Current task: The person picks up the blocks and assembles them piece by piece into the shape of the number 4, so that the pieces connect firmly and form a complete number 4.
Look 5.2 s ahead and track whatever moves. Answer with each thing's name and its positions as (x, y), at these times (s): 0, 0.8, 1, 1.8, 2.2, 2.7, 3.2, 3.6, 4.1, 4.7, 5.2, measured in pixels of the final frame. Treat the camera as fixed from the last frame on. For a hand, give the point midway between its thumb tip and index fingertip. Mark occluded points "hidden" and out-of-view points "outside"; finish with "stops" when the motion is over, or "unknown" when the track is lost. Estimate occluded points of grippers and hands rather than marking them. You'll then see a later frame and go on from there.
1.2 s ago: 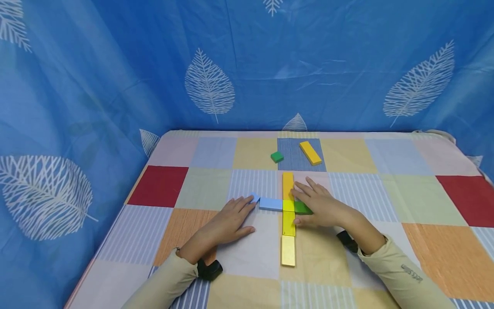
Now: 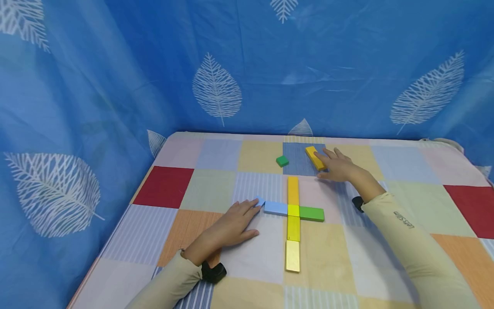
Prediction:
yellow rectangular block: (315, 158) (314, 157) (311, 157) (295, 160) (290, 160) (286, 162) (275, 169) (270, 176) (269, 178) (268, 184) (269, 185)
small green square block: (283, 160) (283, 160) (283, 160) (283, 160) (280, 160) (276, 161) (269, 163) stops
right hand: (318, 165) (319, 164) (314, 164) (298, 164) (291, 164) (287, 166) (276, 173) (270, 181) (274, 186) (273, 194) unknown

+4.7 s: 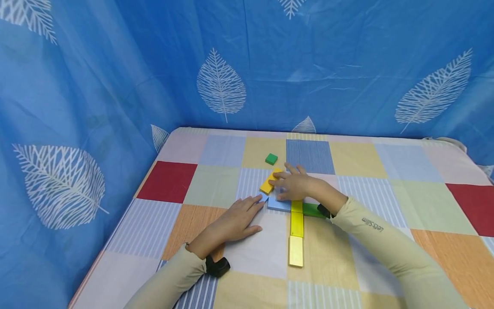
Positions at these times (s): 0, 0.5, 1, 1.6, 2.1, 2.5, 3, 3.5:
small green square block: (272, 159) (272, 159) (272, 159) (269, 159) (271, 159) (269, 159) (273, 160) (282, 168)

